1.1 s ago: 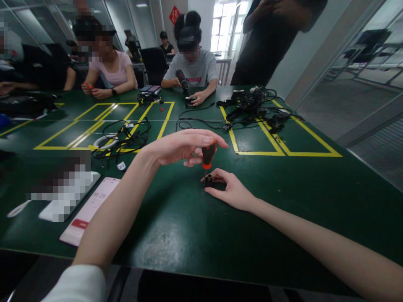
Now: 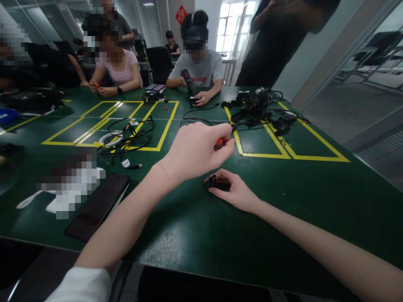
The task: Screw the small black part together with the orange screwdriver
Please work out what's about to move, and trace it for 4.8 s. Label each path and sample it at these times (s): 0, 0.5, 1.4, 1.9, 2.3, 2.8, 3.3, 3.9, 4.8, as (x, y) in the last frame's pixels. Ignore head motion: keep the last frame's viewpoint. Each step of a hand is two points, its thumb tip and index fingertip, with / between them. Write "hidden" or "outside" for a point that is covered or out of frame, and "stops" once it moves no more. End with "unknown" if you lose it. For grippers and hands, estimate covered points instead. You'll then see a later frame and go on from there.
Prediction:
left hand: (228, 142)/(220, 151) (218, 157)/(223, 152) (228, 169)/(234, 176) (225, 147)/(236, 147) (218, 150)/(240, 149) (221, 167)/(241, 159) (214, 155)/(229, 146) (215, 158)/(228, 146) (219, 159)/(235, 151)

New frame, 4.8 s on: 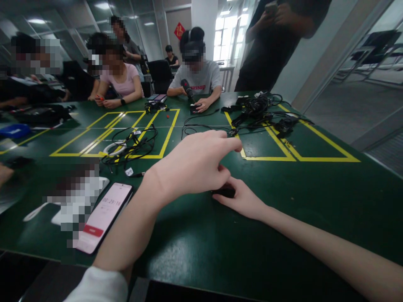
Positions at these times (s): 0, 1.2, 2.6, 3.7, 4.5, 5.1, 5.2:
left hand: (221, 164)/(237, 156) (225, 165)/(241, 154) (220, 167)/(240, 154) (224, 167)/(240, 160) (218, 158)/(242, 134) (255, 158)/(237, 174) (244, 145)/(232, 165)

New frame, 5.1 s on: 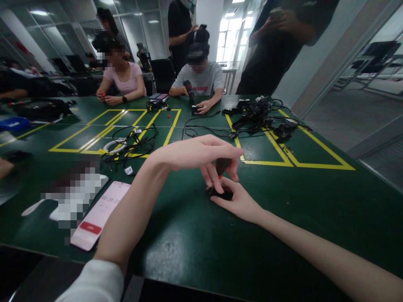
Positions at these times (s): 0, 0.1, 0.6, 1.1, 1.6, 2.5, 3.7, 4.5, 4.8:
orange and black screwdriver: (222, 167) (221, 162) (213, 158) (216, 164) (215, 167) (218, 167) hidden hidden hidden
left hand: (255, 162)/(236, 177) (244, 150)/(231, 169) (237, 167)/(226, 165) (241, 147)/(222, 166) (236, 156)/(222, 170) (231, 157)/(233, 162) (238, 147)/(218, 161) (221, 163)/(238, 162) (221, 166)/(237, 164)

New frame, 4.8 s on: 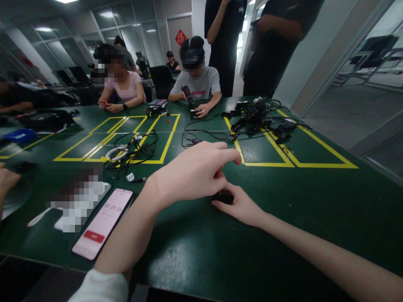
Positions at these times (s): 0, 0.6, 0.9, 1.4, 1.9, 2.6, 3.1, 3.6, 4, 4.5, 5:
orange and black screwdriver: hidden (215, 169) (209, 174) (214, 172) (221, 174) (207, 170) (199, 167) (202, 166) (203, 166) (209, 168) (209, 171)
left hand: (220, 171)/(236, 168) (214, 173)/(231, 168) (209, 182)/(229, 174) (217, 174)/(231, 166) (230, 172)/(238, 173) (215, 181)/(215, 174) (210, 181)/(208, 171) (212, 181)/(203, 171) (210, 181)/(208, 171) (213, 184)/(211, 174) (214, 186)/(216, 177)

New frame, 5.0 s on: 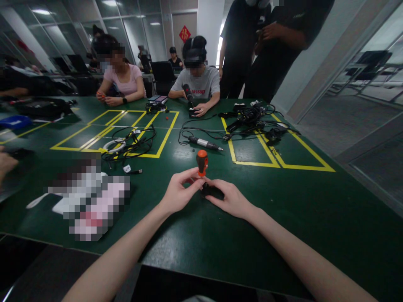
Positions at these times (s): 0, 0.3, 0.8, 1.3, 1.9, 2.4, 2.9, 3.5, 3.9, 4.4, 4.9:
left hand: (205, 180)/(208, 172) (204, 181)/(206, 169) (206, 180)/(203, 178) (207, 178)/(206, 178) (206, 176)/(206, 177) (208, 179)/(205, 174) (210, 180)/(200, 177) (210, 179)/(200, 177) (209, 176)/(208, 179) (206, 175)/(204, 174) (208, 177)/(197, 175)

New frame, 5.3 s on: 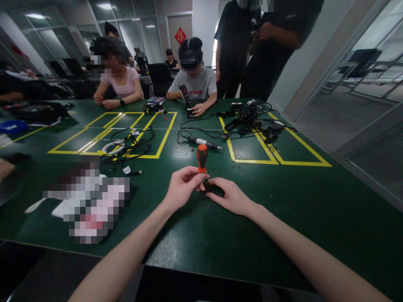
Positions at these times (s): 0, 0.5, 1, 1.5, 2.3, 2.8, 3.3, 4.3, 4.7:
orange and black screwdriver: (202, 160) (207, 158) (201, 159) (202, 159) (206, 160) (204, 160) (206, 161) (211, 164) (208, 161)
left hand: (209, 174)/(206, 175) (209, 172)/(209, 174) (208, 174)/(201, 171) (210, 174)/(202, 173) (208, 175)/(205, 170) (210, 176)/(202, 167) (209, 175)/(206, 166) (209, 176)/(207, 170) (206, 176)/(204, 153)

